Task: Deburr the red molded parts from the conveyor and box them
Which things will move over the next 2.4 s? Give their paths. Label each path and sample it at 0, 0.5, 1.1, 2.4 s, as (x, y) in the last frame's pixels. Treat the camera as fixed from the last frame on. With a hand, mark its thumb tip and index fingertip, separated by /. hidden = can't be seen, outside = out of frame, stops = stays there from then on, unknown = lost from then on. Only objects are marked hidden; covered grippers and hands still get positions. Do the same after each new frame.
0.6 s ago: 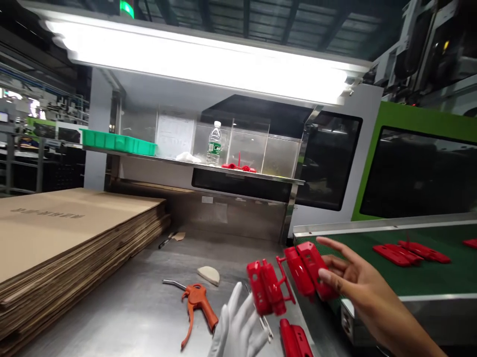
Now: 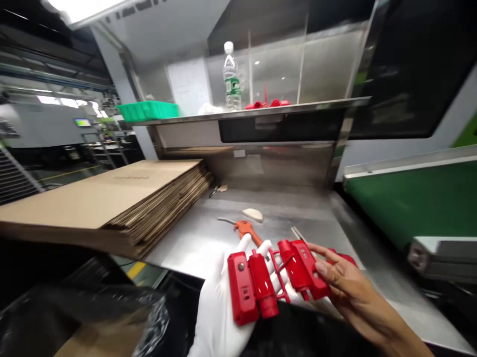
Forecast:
red molded housing: (251, 287) (234, 284) (217, 315) (220, 319)
red molded housing: (303, 267) (284, 268) (282, 283) (260, 284)
red plastic sprue: (279, 274) (260, 272) (253, 303) (237, 300)
left hand: (230, 256)/(248, 237) (216, 265)/(230, 240) (180, 277)/(226, 265) (225, 292)/(230, 279)
right hand: (317, 261)/(306, 243) (298, 264)/(290, 246) (296, 282)/(292, 256) (278, 259)/(265, 254)

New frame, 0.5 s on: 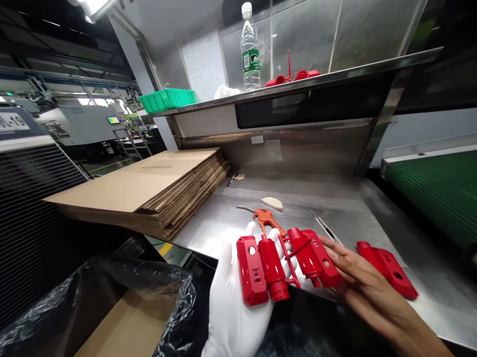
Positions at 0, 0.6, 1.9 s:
red molded housing: (261, 269) (246, 297) (247, 299)
red molded housing: (314, 257) (312, 272) (289, 271)
red plastic sprue: (288, 259) (283, 289) (264, 284)
left hand: (243, 249)/(255, 225) (208, 257)/(253, 250) (250, 275)/(255, 263)
right hand: (333, 255)/(320, 235) (331, 273)/(324, 245) (312, 248)/(294, 241)

